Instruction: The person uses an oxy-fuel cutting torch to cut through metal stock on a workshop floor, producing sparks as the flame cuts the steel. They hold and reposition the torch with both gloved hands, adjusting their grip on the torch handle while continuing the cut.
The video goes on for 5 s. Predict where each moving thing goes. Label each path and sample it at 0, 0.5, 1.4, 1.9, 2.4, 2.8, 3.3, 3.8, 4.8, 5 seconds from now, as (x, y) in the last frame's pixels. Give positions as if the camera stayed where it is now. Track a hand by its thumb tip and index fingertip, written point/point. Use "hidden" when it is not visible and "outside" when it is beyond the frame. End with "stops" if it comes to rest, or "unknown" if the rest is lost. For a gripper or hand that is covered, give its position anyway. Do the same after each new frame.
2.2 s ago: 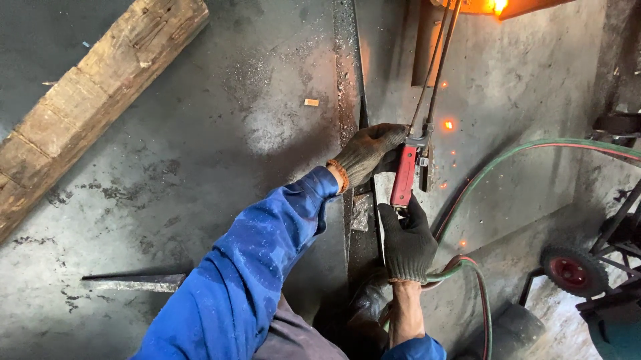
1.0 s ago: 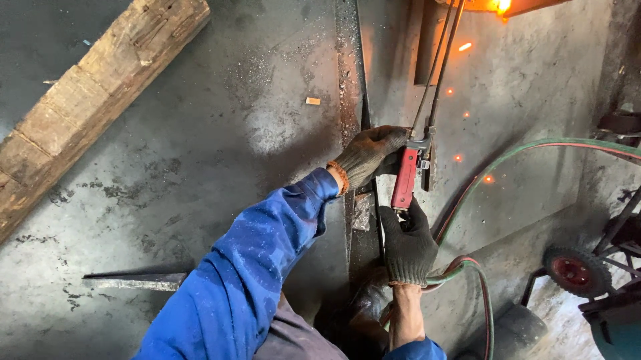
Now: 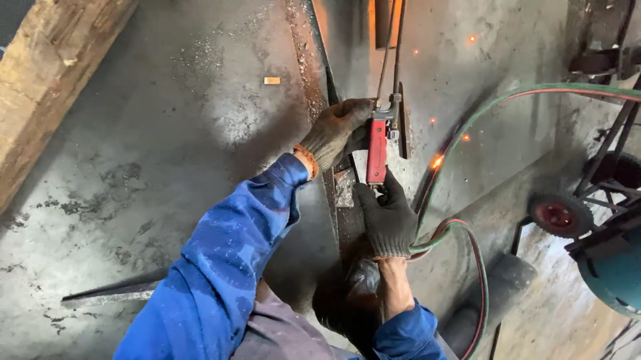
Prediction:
red-handled cutting torch: (379, 129) (382, 132) (375, 141) (391, 127) (386, 122) (370, 132) (382, 135) (381, 125) (394, 100) (393, 102)
green and red twin gas hose: (439, 170) (439, 170) (517, 229) (577, 225) (595, 233) (408, 126) stops
left hand: (368, 107)/(377, 106) (370, 111)/(379, 110) (367, 127)/(372, 125) (378, 111)/(384, 106) (375, 104)/(377, 101) (358, 117)/(362, 111) (369, 121)/(373, 117) (371, 102)/(382, 99) (382, 78)/(394, 75) (384, 80)/(394, 80)
right hand: (359, 188)/(387, 172) (363, 191)/(389, 176) (469, 251)/(471, 257) (527, 286)/(534, 289) (505, 301)/(510, 307) (454, 244)/(470, 233) (416, 208)/(419, 192) (379, 198)/(394, 171) (388, 177)/(403, 158) (386, 179)/(401, 160)

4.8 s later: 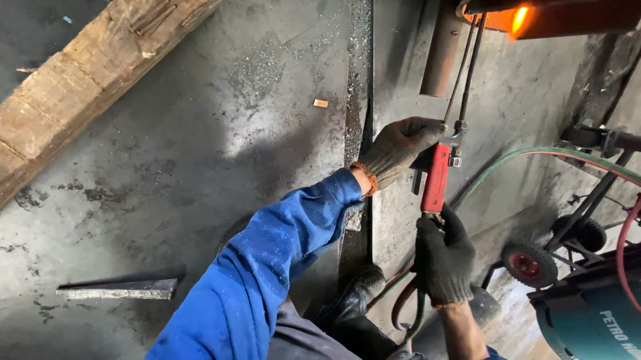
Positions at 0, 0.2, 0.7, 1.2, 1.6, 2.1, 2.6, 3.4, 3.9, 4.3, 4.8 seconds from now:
red-handled cutting torch: (442, 153) (439, 154) (434, 152) (432, 151) (428, 149) (428, 148) (428, 148) (425, 149) stops
left hand: (437, 133)/(444, 130) (435, 133)/(441, 133) (432, 129)/(438, 128) (432, 128)/(435, 126) (426, 125)/(433, 121) (426, 124)/(432, 121) (424, 124)/(431, 123) stops
right hand: (425, 222)/(438, 205) (422, 223)/(434, 206) (413, 219)/(424, 204) (409, 217)/(418, 202) (405, 216)/(416, 203) (405, 215)/(416, 201) (405, 215)/(419, 200) (402, 215)/(415, 201) stops

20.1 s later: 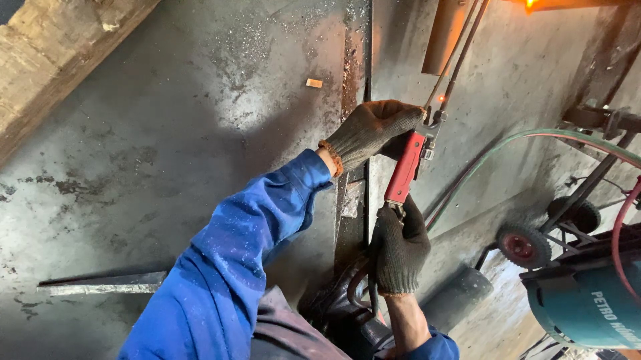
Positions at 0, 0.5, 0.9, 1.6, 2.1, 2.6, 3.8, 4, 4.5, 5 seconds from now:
left hand: (416, 117)/(421, 118) (414, 118)/(420, 119) (414, 119)/(419, 119) (414, 119)/(419, 121) (414, 119)/(419, 120) (413, 119)/(418, 122) (415, 121)/(419, 122) (415, 120)/(422, 122) (417, 126)/(419, 126) (416, 130)/(419, 125)

